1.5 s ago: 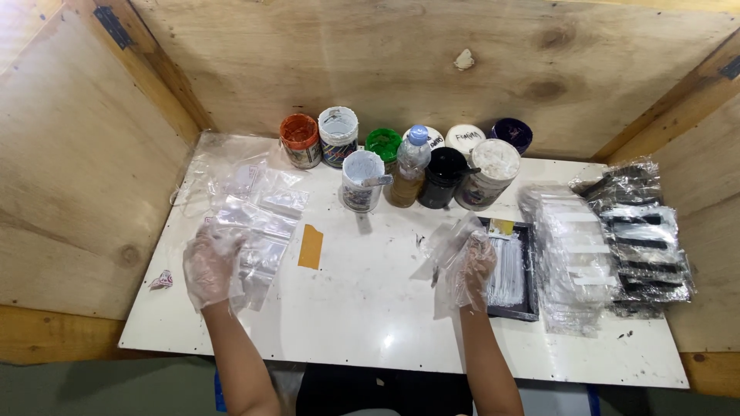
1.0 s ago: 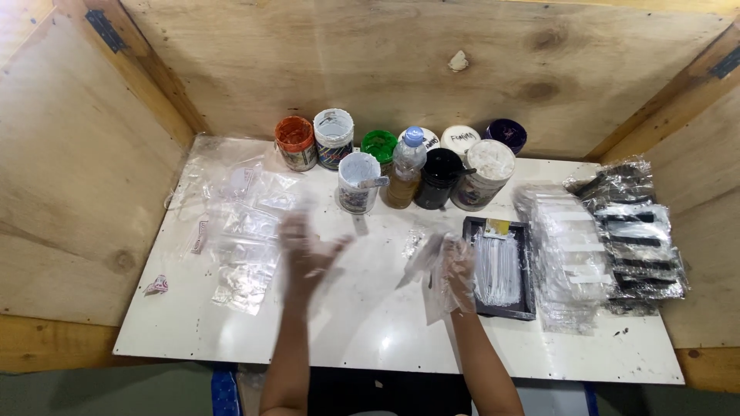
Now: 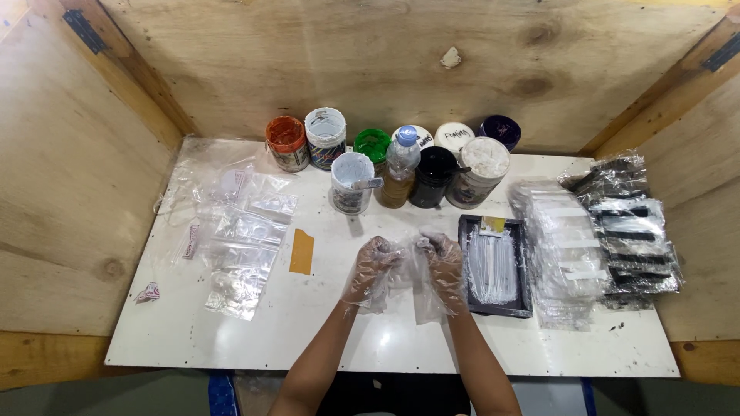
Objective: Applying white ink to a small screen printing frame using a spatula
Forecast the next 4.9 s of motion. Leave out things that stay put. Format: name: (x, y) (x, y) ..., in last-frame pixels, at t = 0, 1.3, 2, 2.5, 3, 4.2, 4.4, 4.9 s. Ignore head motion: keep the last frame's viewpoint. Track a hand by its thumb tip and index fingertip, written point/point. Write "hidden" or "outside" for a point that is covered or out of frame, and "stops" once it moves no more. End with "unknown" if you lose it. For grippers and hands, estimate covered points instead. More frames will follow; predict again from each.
clear plastic sheet: (406, 261) (424, 240) (429, 239) (421, 236) (409, 249) (377, 277) (370, 279) (371, 284)
clear plastic sheet: (397, 259) (234, 262) (234, 214) hidden hidden hidden hidden hidden
left hand: (406, 253)/(396, 247) (194, 228)/(187, 235) (231, 183)/(184, 160) (354, 220)/(333, 208) (394, 245)/(381, 212) (329, 261)/(321, 268) (325, 262)/(319, 265) (315, 258)/(307, 262)
right hand: (423, 241)/(422, 231) (483, 230)/(491, 225) (479, 234)/(486, 225) (463, 228)/(474, 220) (437, 239)/(436, 220) (433, 242)/(430, 230) (423, 262)/(433, 233) (435, 265)/(441, 230)

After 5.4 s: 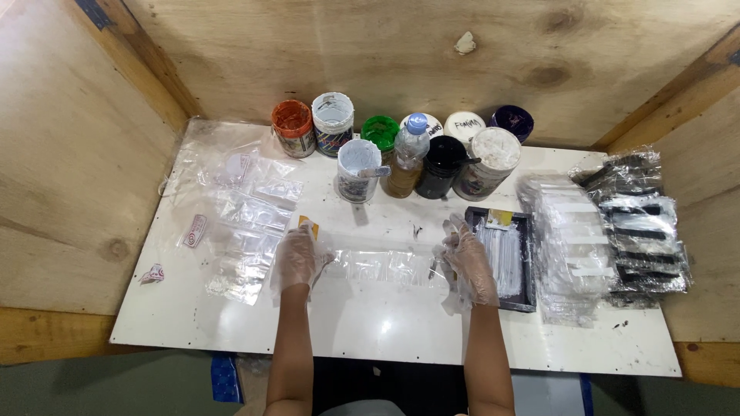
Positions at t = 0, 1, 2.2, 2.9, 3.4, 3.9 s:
clear plastic sheet: (379, 266) (380, 256) (396, 249) stops
left hand: (330, 251)/(310, 229) (324, 235)/(302, 217) (392, 231)/(383, 193) (337, 222)/(342, 193) (351, 227)/(347, 199) (309, 223)/(335, 191)
right hand: (444, 257)/(449, 224) (452, 235)/(459, 205) (431, 236)/(433, 230) (365, 300)/(376, 290) (368, 300)/(373, 297) (371, 288)/(376, 285)

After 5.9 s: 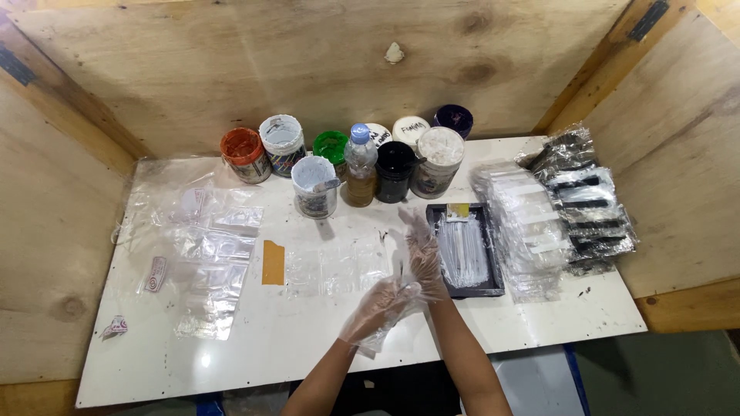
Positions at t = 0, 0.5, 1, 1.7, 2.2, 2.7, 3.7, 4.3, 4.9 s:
small black screen printing frame: (465, 250) (465, 250) (465, 250) (465, 250) (458, 247) (437, 250) (409, 260) (404, 263) (404, 263)
left hand: (418, 291)/(421, 294) (435, 296)/(426, 297) (429, 301)/(419, 305) (440, 306)/(432, 316) (449, 299)/(435, 270) (424, 304)/(415, 272) (395, 316)/(388, 286) (384, 292)/(372, 249) (336, 196)/(283, 189)
right hand: (404, 234)/(413, 208) (468, 229)/(474, 201) (485, 232)/(473, 201) (478, 222)/(478, 203) (484, 255)/(487, 250) (465, 248)/(466, 243) (434, 259)/(438, 255) (431, 233)/(438, 217) (338, 208)/(340, 173)

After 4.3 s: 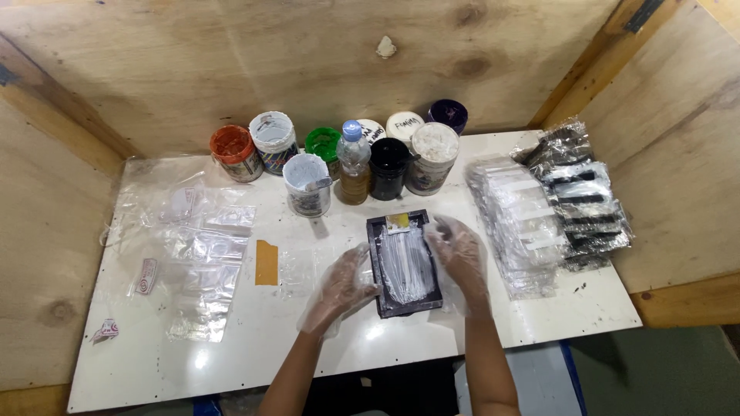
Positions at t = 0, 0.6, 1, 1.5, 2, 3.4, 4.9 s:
open jar of white ink: (308, 185) (305, 184) (312, 187) (322, 205) (322, 207) (315, 206) (322, 207)
long metal spatula: (318, 185) (318, 187) (324, 203) (348, 188) (357, 193) (346, 201) (353, 211)
left hand: (380, 293)/(367, 250) (330, 197)/(276, 190) (332, 192)/(276, 171) (342, 217)/(307, 189) (343, 218)/(326, 193) (335, 214)/(297, 189) (351, 213)/(330, 192)
right hand: (426, 233)/(434, 217) (331, 210)/(332, 174) (326, 210)/(323, 204) (347, 189)/(354, 179) (356, 184)/(366, 177) (354, 192)/(364, 200) (345, 213)/(348, 201)

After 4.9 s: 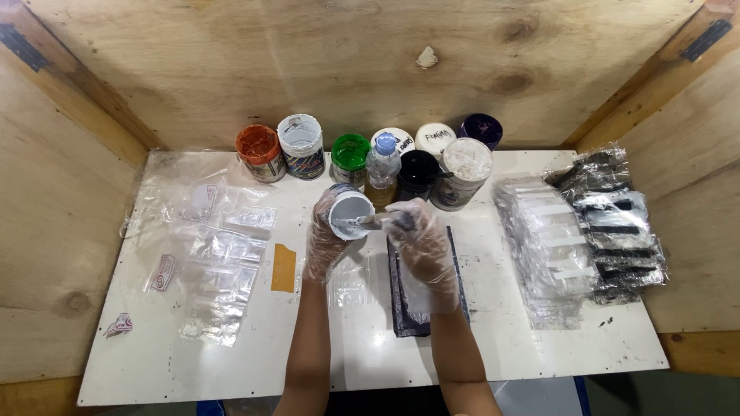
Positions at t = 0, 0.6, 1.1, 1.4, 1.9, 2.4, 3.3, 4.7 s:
open jar of white ink: (348, 214) (342, 212) (335, 200) stops
long metal spatula: (379, 221) (426, 201) (475, 212) (484, 230) (486, 249) stops
left hand: (377, 222)/(357, 199) (356, 221)/(334, 202) (353, 210)/(307, 181) (351, 221)/(297, 189) (359, 248)/(300, 217) (370, 251)/(319, 225) stops
right hand: (372, 223)/(377, 211) (490, 187)/(493, 187) (561, 197)/(557, 189) (558, 215)/(552, 205) (554, 241)/(554, 227) (540, 245)/(552, 226) (540, 255)/(565, 226) (535, 264)/(553, 247)

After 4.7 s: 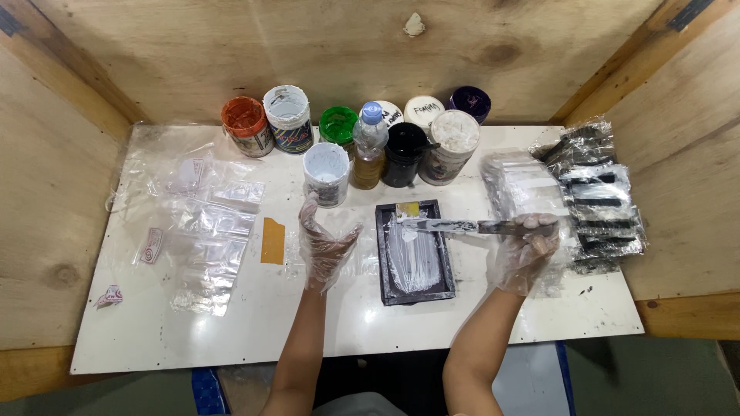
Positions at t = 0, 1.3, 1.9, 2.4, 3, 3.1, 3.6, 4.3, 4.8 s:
long metal spatula: (478, 228) (439, 181) (360, 162) (342, 177) stops
small yellow squeegee: (407, 210) (407, 210) (407, 210) (407, 210) (407, 210) (413, 208) (412, 213) (413, 225) (413, 263)
left hand: (359, 227)/(314, 201) (362, 225)/(313, 200) (365, 227)/(319, 198) (367, 231)/(344, 199) (377, 232)/(356, 203) (376, 233)/(356, 204) (399, 267)/(389, 218) (380, 285)/(383, 226) (389, 283)/(385, 226)
right hand: (523, 237)/(540, 221) (481, 221)/(509, 204) (372, 155)/(375, 147) (343, 169)/(338, 167) (427, 198)/(416, 185) (423, 207)/(418, 199) (414, 211)/(415, 198) (423, 226)/(421, 216) (418, 265)/(421, 270)

